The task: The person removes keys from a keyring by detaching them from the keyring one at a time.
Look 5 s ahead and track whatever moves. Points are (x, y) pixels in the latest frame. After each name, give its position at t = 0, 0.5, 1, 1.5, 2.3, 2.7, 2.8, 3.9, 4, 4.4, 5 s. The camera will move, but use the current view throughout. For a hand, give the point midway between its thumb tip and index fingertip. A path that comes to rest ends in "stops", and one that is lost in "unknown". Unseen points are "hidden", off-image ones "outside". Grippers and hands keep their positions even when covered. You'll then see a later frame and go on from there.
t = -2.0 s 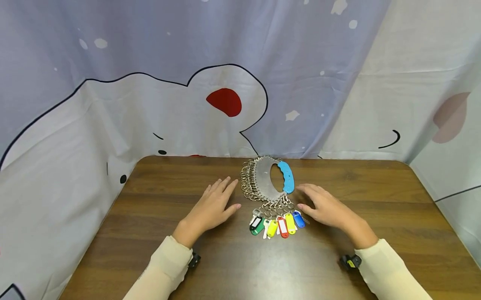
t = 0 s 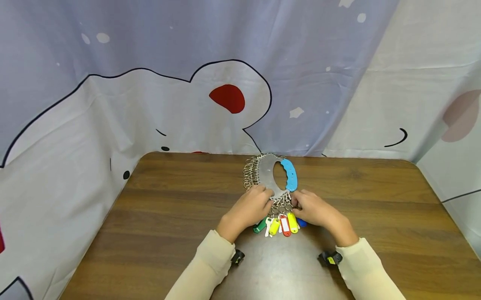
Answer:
key with blue tag: (301, 221) (302, 221) (301, 215) (302, 212) (303, 209) (304, 207) (304, 205) (303, 200) stops
left hand: (270, 198) (285, 194) (287, 199) (289, 198) (289, 194) (289, 193) (289, 193) (290, 197) (289, 194) (294, 187) (294, 191)
right hand: (290, 207) (293, 207) (293, 200) (292, 199) (295, 195) (294, 192) (293, 191) (293, 189) stops

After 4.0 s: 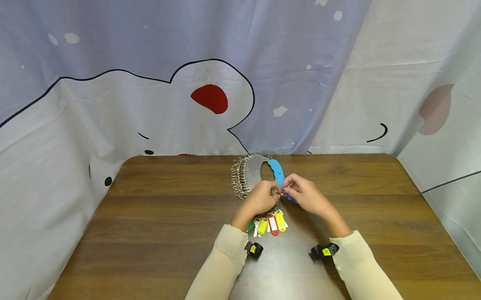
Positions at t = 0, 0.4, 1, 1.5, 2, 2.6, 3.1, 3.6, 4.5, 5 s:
key with blue tag: (289, 197) (287, 194) (289, 197) (287, 195) (286, 196) (282, 195) (290, 191) (291, 185) (287, 191) (291, 190)

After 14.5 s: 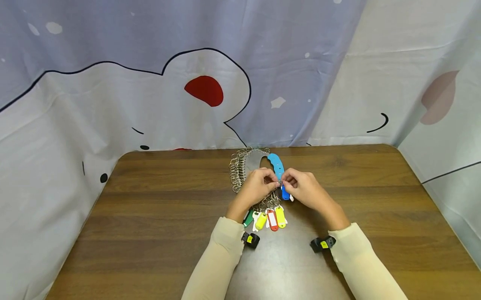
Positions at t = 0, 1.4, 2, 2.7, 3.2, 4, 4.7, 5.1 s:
right hand: (279, 181) (279, 183) (281, 184) (282, 185) (282, 188) (285, 189) (285, 186) (285, 184)

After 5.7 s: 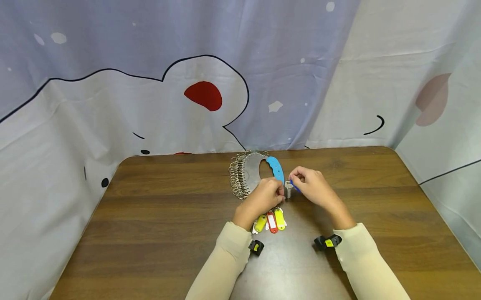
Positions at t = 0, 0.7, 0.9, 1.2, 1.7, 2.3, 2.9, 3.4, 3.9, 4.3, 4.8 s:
key with blue tag: (292, 187) (297, 181) (300, 178) (304, 171) (310, 163) (316, 155) (325, 152) (334, 157) (332, 161) (321, 160) (312, 160)
left hand: (280, 196) (269, 185) (265, 182) (258, 178) (241, 180) (231, 185) (223, 192) (216, 198) (217, 199) (230, 192) (236, 193)
right hand: (287, 177) (292, 170) (295, 166) (300, 161) (308, 155) (314, 146) (321, 147) (331, 153) (321, 152) (313, 155) (305, 158)

